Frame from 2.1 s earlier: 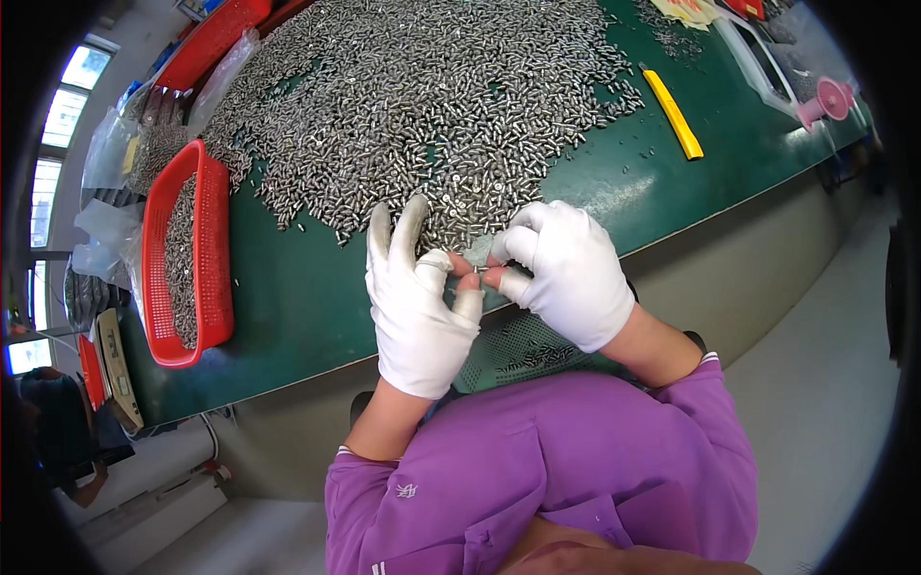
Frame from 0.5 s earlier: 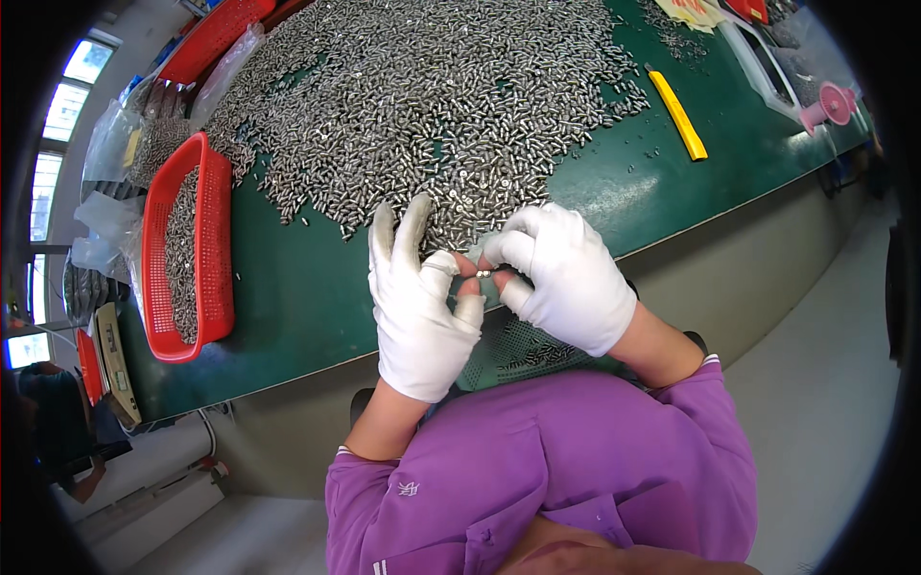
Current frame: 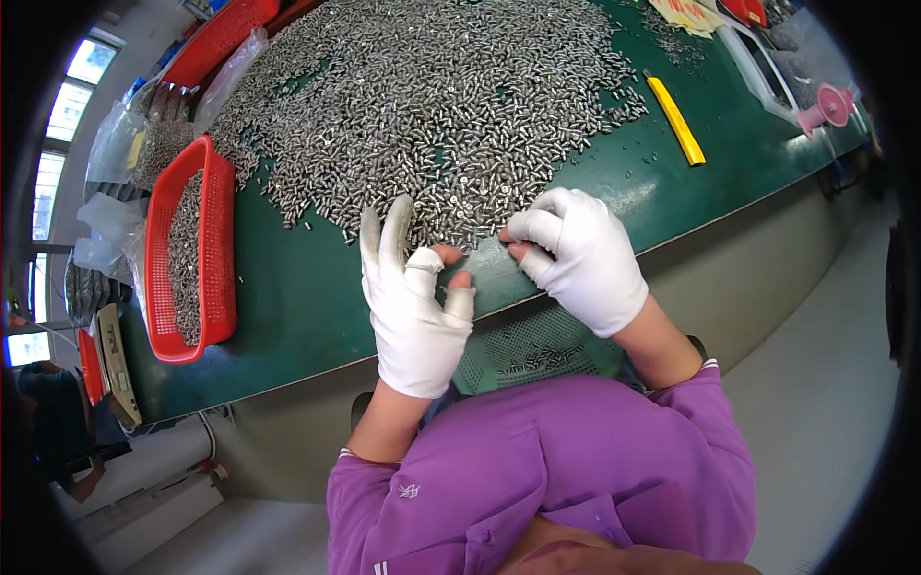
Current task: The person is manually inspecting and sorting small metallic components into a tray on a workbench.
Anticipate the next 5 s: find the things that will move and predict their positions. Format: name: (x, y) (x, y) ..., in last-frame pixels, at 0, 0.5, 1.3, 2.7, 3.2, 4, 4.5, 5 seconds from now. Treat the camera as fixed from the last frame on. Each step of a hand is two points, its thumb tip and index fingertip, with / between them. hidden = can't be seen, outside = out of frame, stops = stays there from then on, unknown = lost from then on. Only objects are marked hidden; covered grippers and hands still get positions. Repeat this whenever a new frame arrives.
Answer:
small metal pins: hidden (479, 271) (484, 269) (506, 304) hidden hidden hidden hidden
left hand: (458, 275)/(448, 262) (465, 274)/(457, 263) (466, 270)/(459, 259) (480, 302)/(470, 294) (469, 271)/(466, 245) (470, 265)/(464, 249) stops
right hand: (516, 247)/(512, 239) (509, 278)/(507, 267) (503, 278)/(506, 266) (522, 291)/(518, 283) (517, 244)/(508, 225) (510, 265)/(512, 255) (504, 267)/(513, 255) (500, 271)/(511, 260)

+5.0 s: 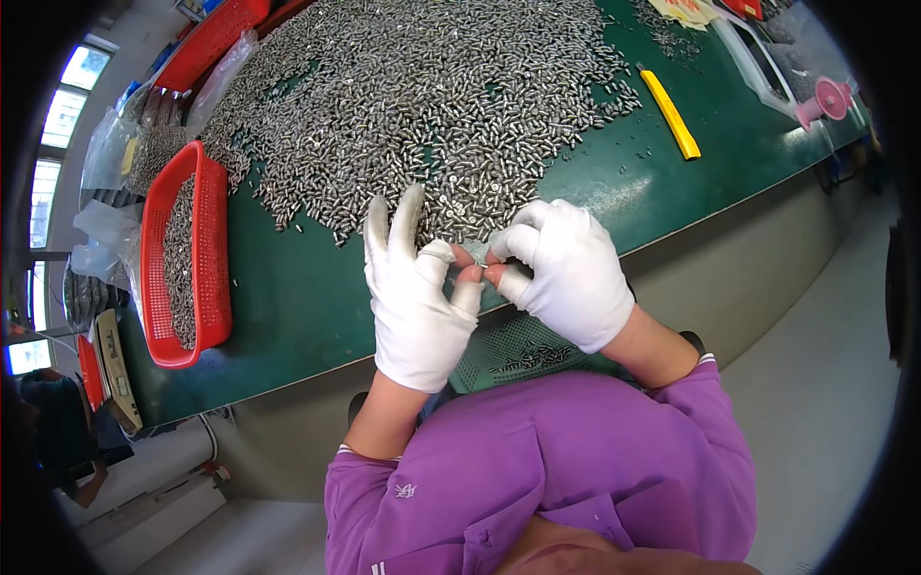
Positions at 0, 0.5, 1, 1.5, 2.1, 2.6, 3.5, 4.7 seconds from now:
small metal pins: (482, 266) (485, 275) (487, 271) (506, 309) hidden hidden hidden hidden
small metal pins: hidden hidden hidden hidden hidden (495, 252) (519, 248) (482, 268)
left hand: (466, 268)/(455, 256) (463, 281)/(454, 271) (472, 281)/(464, 266) (475, 308)/(470, 303) (470, 271)/(471, 242) (479, 252)/(476, 233) (497, 247)/(496, 237) (465, 271)/(462, 256)
right hand: (492, 270)/(503, 260) (502, 275)/(510, 271) (505, 274)/(510, 265) (514, 300)/(512, 290) (497, 264)/(505, 252) (509, 260)/(514, 249) (533, 253)/(533, 243) (494, 268)/(500, 258)

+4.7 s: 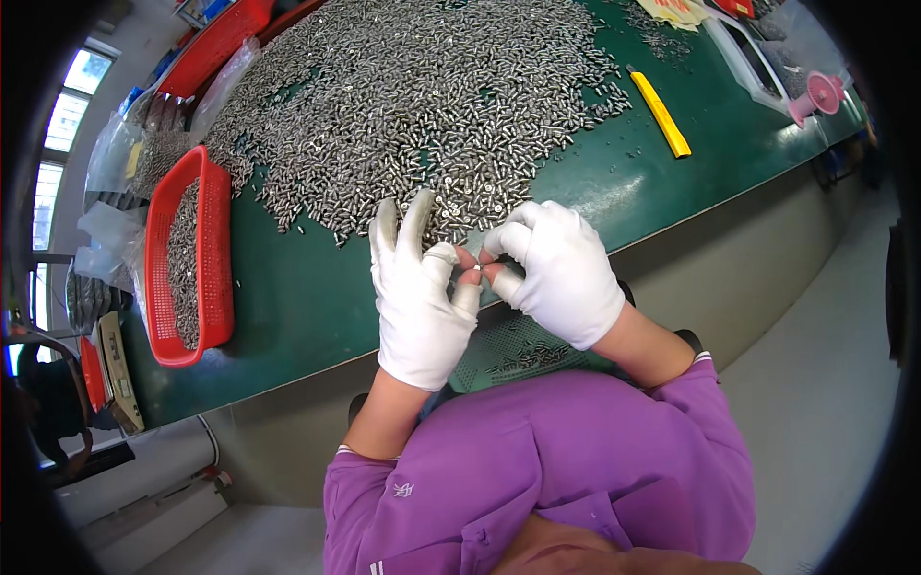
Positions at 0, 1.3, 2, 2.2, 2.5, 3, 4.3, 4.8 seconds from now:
left hand: (461, 270)/(458, 256) (446, 258)/(440, 243) (447, 268)/(444, 256) (457, 265)/(453, 253) (447, 272)/(440, 265) (448, 275)/(439, 266) (451, 272)/(443, 259) (457, 281)/(444, 274)
right hand: (489, 267)/(494, 257) (487, 251)/(487, 243) (492, 266)/(495, 255) (491, 265)/(496, 254) (490, 270)/(501, 260) (479, 266)/(488, 257) (476, 281)/(487, 271) (481, 281)/(488, 270)

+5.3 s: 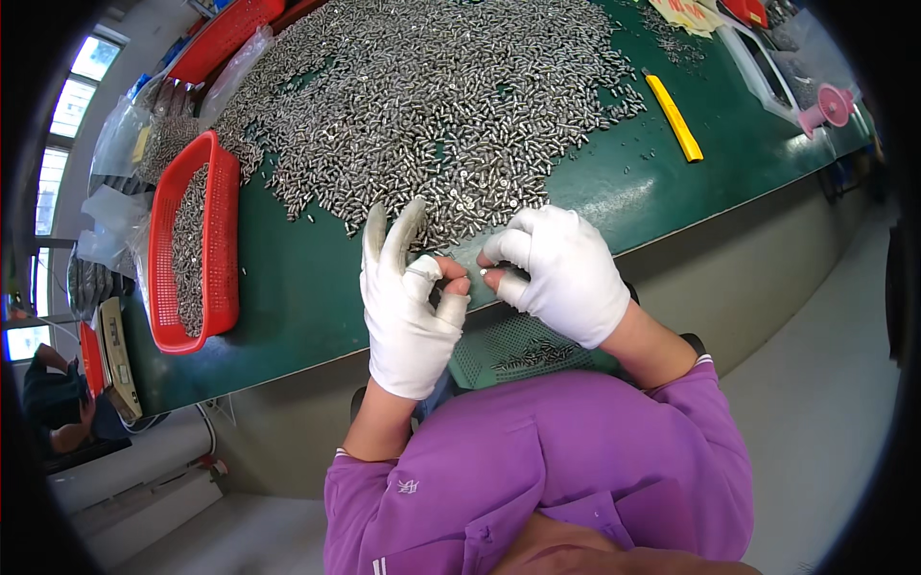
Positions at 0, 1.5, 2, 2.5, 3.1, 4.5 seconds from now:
small metal pins: hidden (483, 271) (488, 270) (489, 271) (502, 285) hidden
left hand: (460, 279)/(450, 269) (464, 270)/(459, 260) (469, 271)/(464, 263) (470, 272)/(462, 266) (477, 289)/(474, 285) (424, 274)/(413, 266)
right hand: (494, 275)/(497, 263) (503, 273)/(511, 255) (503, 274)/(507, 259) (511, 267)/(513, 260) (520, 272)/(515, 265) (507, 271)/(500, 268)

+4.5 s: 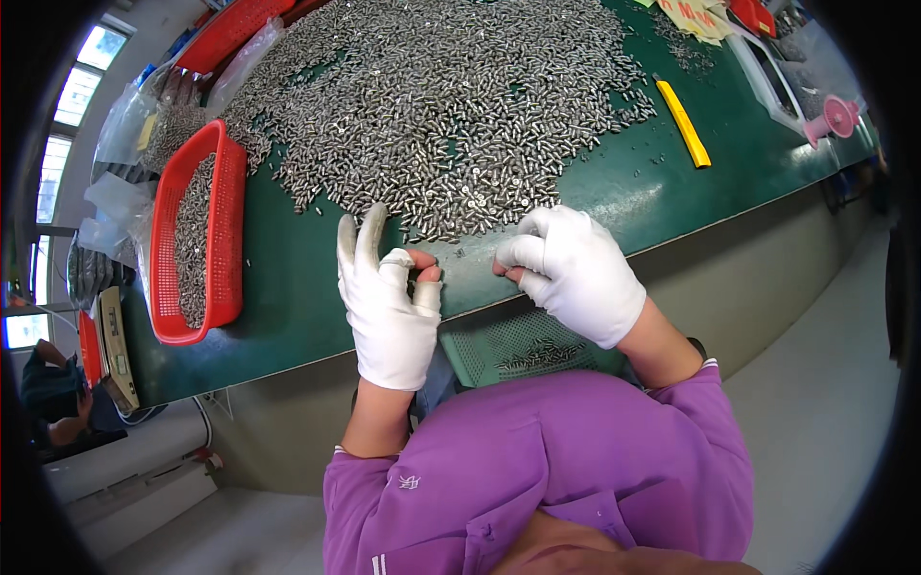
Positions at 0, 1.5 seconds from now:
left hand: (431, 272)/(420, 264) (468, 274)/(459, 263)
right hand: (514, 271)/(508, 267) (487, 276)/(496, 263)

